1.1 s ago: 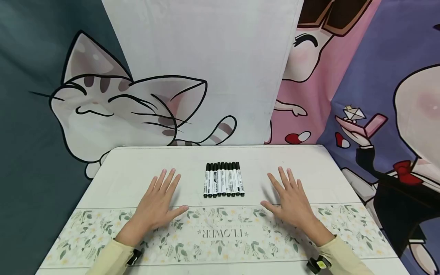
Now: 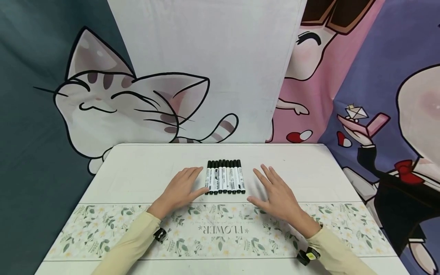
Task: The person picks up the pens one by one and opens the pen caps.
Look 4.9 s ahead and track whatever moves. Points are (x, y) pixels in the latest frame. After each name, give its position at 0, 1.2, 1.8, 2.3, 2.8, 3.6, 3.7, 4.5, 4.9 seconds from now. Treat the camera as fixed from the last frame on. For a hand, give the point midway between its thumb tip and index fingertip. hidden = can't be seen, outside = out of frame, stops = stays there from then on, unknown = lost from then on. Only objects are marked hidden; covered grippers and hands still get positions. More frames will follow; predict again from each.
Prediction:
white marker pen: (208, 179) (208, 179) (207, 178) (203, 172) (199, 166) (204, 177) (206, 178) (215, 190) (216, 190)
black pen cap: (209, 163) (209, 163) (208, 163) (208, 162) (207, 154) (216, 167) (218, 168) (228, 182) (230, 183)
left hand: (204, 178) (208, 179) (205, 181) (197, 181) (194, 173) (202, 181) (203, 183) (211, 193) (213, 194)
right hand: (251, 185) (241, 185) (237, 183) (237, 180) (240, 176) (237, 174) (236, 174) (224, 183) (226, 184)

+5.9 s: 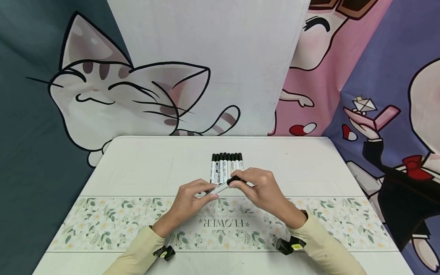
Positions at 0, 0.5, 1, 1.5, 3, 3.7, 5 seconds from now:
white marker pen: (218, 189) (219, 192) (220, 192) (221, 193) (192, 167) (161, 158) (147, 165)
black pen cap: (233, 180) (233, 182) (234, 183) (233, 186) (255, 164) (265, 163) (285, 153)
left hand: (217, 194) (219, 196) (219, 195) (218, 196) (189, 177) (158, 162) (144, 168)
right hand: (228, 183) (229, 185) (230, 187) (230, 189) (254, 166) (266, 165) (287, 156)

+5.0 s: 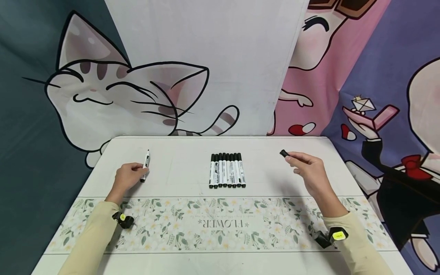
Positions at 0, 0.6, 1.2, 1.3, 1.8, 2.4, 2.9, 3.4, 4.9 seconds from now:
black pen cap: (285, 154) (298, 148) (306, 147) (307, 148) (307, 152) (304, 157) (304, 159) (303, 163) (301, 162)
left hand: (143, 168) (143, 170) (142, 168) (140, 166) (151, 169) (175, 178) (188, 184) (192, 185) (208, 166)
right hand: (286, 156) (300, 151) (308, 149) (309, 149) (309, 153) (306, 159) (306, 162) (307, 165) (274, 164)

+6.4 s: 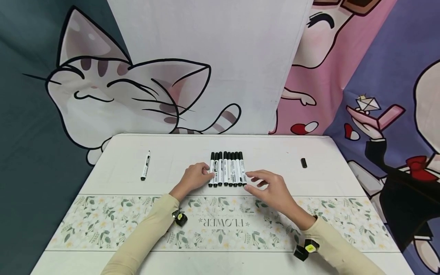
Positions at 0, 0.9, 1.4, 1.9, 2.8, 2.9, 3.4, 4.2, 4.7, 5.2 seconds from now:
white marker pen: (212, 170) (207, 164) (207, 162) (210, 171) (214, 185) (216, 185) (222, 182) (220, 186) stops
black pen cap: (212, 156) (213, 151) (215, 148) (220, 159) (229, 175) (230, 175) (236, 170) (235, 176) stops
left hand: (211, 172) (203, 169) (205, 166) (209, 174) (214, 188) (215, 188) (220, 184) (223, 191) stops
right hand: (245, 182) (243, 171) (244, 167) (241, 166) (230, 176) (230, 176) (234, 170) (232, 177) stops

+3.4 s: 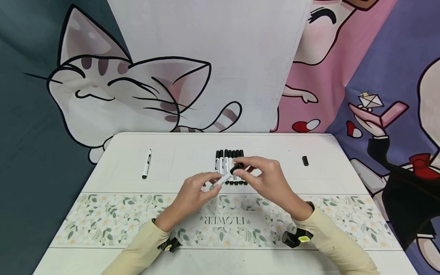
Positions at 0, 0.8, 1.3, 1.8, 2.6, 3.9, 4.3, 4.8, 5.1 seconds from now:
white marker pen: (222, 180) (221, 184) (222, 185) (222, 186) (213, 181) (156, 159) (142, 158) stops
black pen cap: (236, 168) (235, 174) (235, 176) (235, 175) (247, 167) (270, 160) (274, 160) (282, 158) (286, 156)
left hand: (221, 182) (224, 189) (224, 191) (224, 190) (213, 184) (154, 161) (140, 157) (136, 159) (137, 161)
right hand: (234, 169) (232, 175) (232, 178) (232, 176) (247, 169) (273, 162) (278, 161) (286, 160) (291, 158)

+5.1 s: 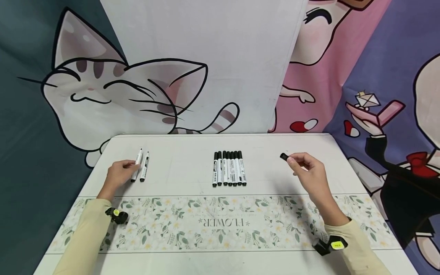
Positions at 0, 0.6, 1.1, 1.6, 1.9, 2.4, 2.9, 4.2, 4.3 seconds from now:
black pen cap: (285, 157) (288, 157) (296, 155) (310, 150) (315, 150) (315, 154) (312, 157) (309, 160) (309, 160)
left hand: (134, 164) (136, 165) (136, 166) (135, 157) (150, 161) (173, 174) (184, 183) (193, 179) (196, 176)
right hand: (289, 159) (291, 158) (299, 154) (314, 150) (318, 149) (319, 153) (316, 157) (315, 155) (314, 154)

